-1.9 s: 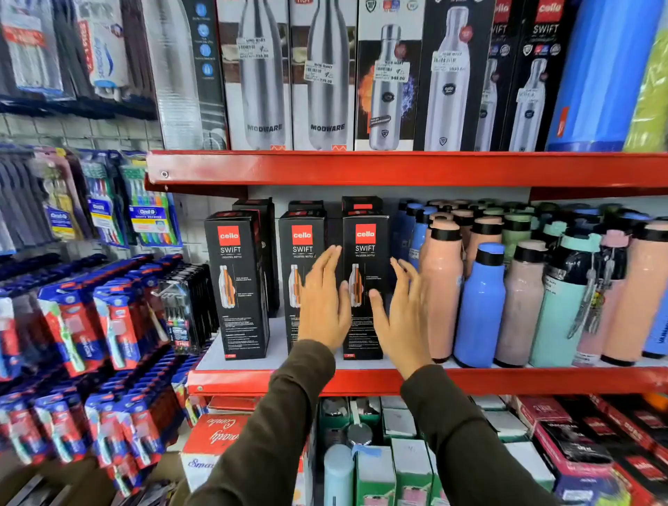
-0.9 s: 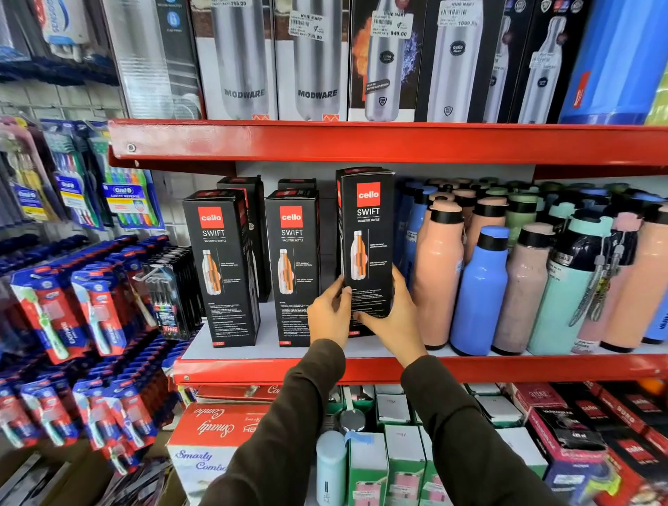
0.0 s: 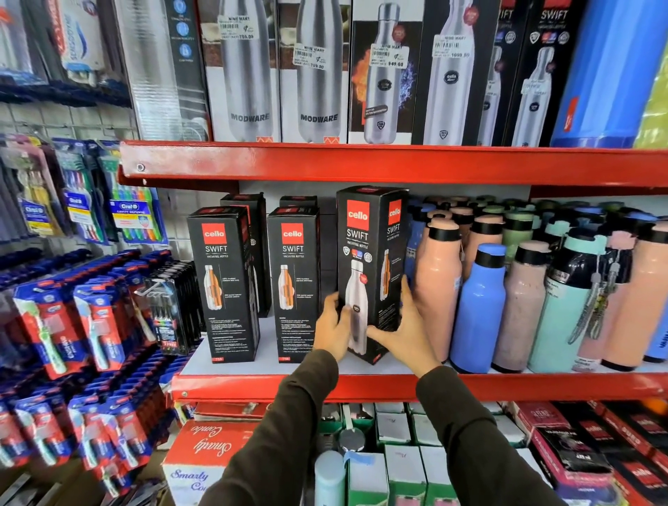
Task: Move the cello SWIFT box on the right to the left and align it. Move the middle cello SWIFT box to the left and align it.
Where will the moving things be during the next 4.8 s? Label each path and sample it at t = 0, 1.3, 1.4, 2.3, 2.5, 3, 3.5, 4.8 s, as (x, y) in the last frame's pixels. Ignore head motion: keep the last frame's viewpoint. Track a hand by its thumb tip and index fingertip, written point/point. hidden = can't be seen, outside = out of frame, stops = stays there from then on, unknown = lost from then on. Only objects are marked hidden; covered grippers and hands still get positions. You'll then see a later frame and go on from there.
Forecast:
black cello SWIFT bottle box: (372, 273) (362, 282) stops
black cello SWIFT bottle box: (295, 285) (295, 285) (295, 285) (295, 285) (298, 283) (303, 268) (295, 275) (294, 280)
left hand: (346, 307)/(343, 297) (346, 318)/(336, 309) (347, 318)/(336, 308) (281, 305)/(261, 285) (281, 311)/(272, 298) (285, 307)/(278, 293) (265, 305)/(268, 288) (278, 315)/(271, 289)
right hand: (361, 328)/(398, 275) (373, 325)/(381, 287) (374, 326)/(381, 292) (309, 313)/(324, 287) (307, 323)/(319, 299) (281, 335)/(310, 293) (274, 323)/(312, 287) (308, 321)/(315, 286)

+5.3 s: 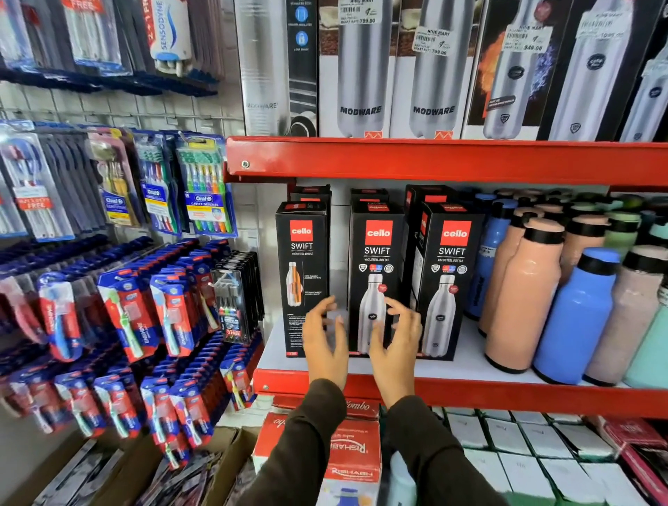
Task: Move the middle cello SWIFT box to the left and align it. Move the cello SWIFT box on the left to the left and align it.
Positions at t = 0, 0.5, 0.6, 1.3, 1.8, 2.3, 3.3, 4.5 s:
black cello SWIFT bottle box: (304, 280) (305, 279) (306, 278) (305, 262) (292, 265) (303, 269) (302, 283) (296, 288)
left hand: (339, 318)/(333, 299) (296, 315)/(284, 296) (295, 316)/(287, 297) (286, 297)/(278, 287) (277, 304)/(279, 296) (289, 310)/(281, 299) (279, 323)/(280, 310) (350, 314)/(348, 288)
right hand: (378, 324)/(386, 300) (319, 326)/(329, 300) (317, 330)/(324, 302) (278, 321)/(319, 285) (294, 322)/(323, 276) (316, 325)/(322, 281) (318, 321)/(324, 299) (389, 318)/(398, 297)

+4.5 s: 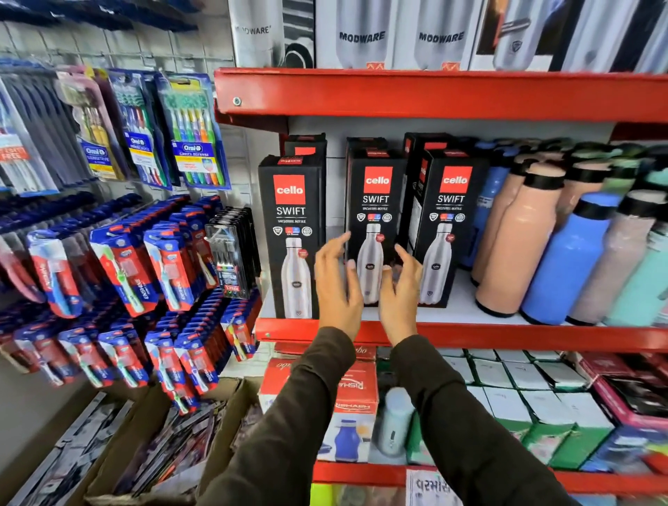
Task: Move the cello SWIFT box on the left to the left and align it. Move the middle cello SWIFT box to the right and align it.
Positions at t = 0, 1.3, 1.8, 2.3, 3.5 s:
left hand: (350, 261)/(347, 235) (355, 273)/(343, 258) (355, 278)/(342, 262) (443, 258)/(449, 226) (432, 275)/(420, 260)
right hand: (387, 267)/(396, 246) (391, 278)/(393, 266) (392, 280)/(395, 267) (467, 256)/(474, 239) (472, 278)/(466, 265)

